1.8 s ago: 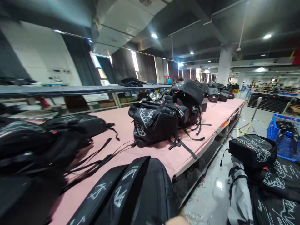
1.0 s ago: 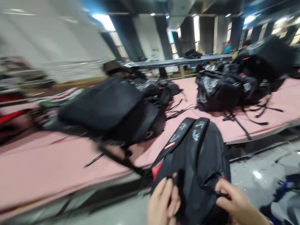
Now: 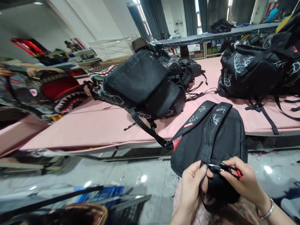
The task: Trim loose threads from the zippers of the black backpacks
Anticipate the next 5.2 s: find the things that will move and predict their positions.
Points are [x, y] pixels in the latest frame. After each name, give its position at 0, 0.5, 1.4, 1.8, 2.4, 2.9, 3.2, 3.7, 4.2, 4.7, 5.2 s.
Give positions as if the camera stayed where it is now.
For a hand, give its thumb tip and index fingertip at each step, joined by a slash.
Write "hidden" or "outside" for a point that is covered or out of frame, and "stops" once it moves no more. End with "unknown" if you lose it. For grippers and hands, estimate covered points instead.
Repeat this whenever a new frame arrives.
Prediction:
black backpack with white scribble print: [210, 148] [210, 148] [211, 147] [211, 149] [210, 151] [208, 149] [207, 145] [214, 127] [196, 132] [195, 139] [195, 140]
red-handled thread snips: [227, 168] [224, 167] [225, 156] [228, 170] [243, 167] [255, 160] [247, 139] [273, 134] [222, 159] [221, 171] [220, 174]
left hand: [207, 165]/[210, 174] [210, 166]/[212, 176] [212, 173]/[214, 170] [209, 170]/[212, 167] [205, 174]/[205, 178] [165, 142]/[161, 134] [181, 136]/[181, 135] [179, 122]/[175, 112] [210, 129]/[212, 113] [208, 125]/[209, 116] [208, 120]/[212, 121]
right hand: [223, 172]/[223, 168] [224, 172]/[223, 170] [221, 158]/[221, 155] [224, 174]/[220, 167] [239, 170]/[238, 164] [252, 149]/[249, 150] [244, 137]/[240, 137] [261, 129]/[261, 120] [221, 151]/[222, 141] [219, 162]/[217, 152] [220, 166]/[216, 155]

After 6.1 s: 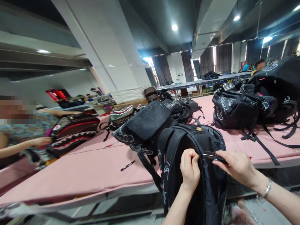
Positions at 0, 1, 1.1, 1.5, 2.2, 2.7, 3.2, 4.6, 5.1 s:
black backpack with white scribble print: [193, 174] [194, 175] [196, 176] [196, 175] [194, 177] [195, 177] [195, 178] [196, 172] [203, 166]
red-handled thread snips: [216, 157] [211, 155] [217, 153] [220, 157] [215, 163] [221, 171] [223, 171] [213, 203] [235, 172]
left hand: [194, 156]/[197, 160] [197, 159]/[199, 162] [200, 163]/[203, 161] [206, 164]/[207, 161] [199, 161]/[201, 166] [202, 159]/[205, 157] [204, 157]/[204, 160] [168, 161]/[167, 148] [173, 158]/[166, 138]
right hand: [217, 163]/[215, 155] [215, 158]/[216, 157] [217, 157]/[218, 154] [223, 162]/[223, 159] [219, 166]/[220, 165] [211, 158]/[211, 157] [214, 160]/[214, 160] [205, 193]/[203, 180] unknown

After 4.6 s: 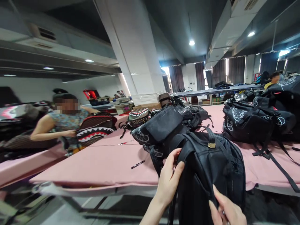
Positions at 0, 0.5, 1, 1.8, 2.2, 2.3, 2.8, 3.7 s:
black backpack with white scribble print: [206, 178] [216, 171] [220, 158] [226, 152] [235, 158] [238, 158] [231, 163] hidden
red-handled thread snips: [222, 214] [247, 185] [268, 160] [268, 145] [289, 147] [291, 150] [262, 176] outside
left hand: [181, 163]/[181, 151] [191, 159]/[184, 141] [246, 188]/[250, 164] [204, 167]/[206, 159] [203, 174]/[193, 155] [204, 177]/[197, 156] [204, 179]/[208, 173] unknown

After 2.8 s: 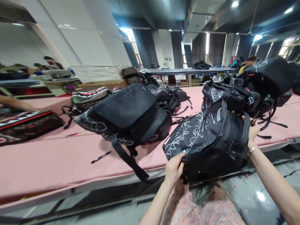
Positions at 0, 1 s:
red-handled thread snips: [234, 150] [182, 201]
right hand: [248, 113]/[243, 116] [184, 198]/[175, 196]

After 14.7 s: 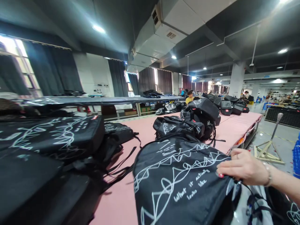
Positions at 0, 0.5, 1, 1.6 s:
black backpack with white scribble print: [183, 181] [177, 201] [175, 197] [175, 197]
red-handled thread snips: [230, 167] [230, 187] [227, 186] [221, 182]
right hand: [229, 176]/[216, 177] [223, 186]/[223, 191] [224, 184]/[223, 185] [219, 182]/[220, 185]

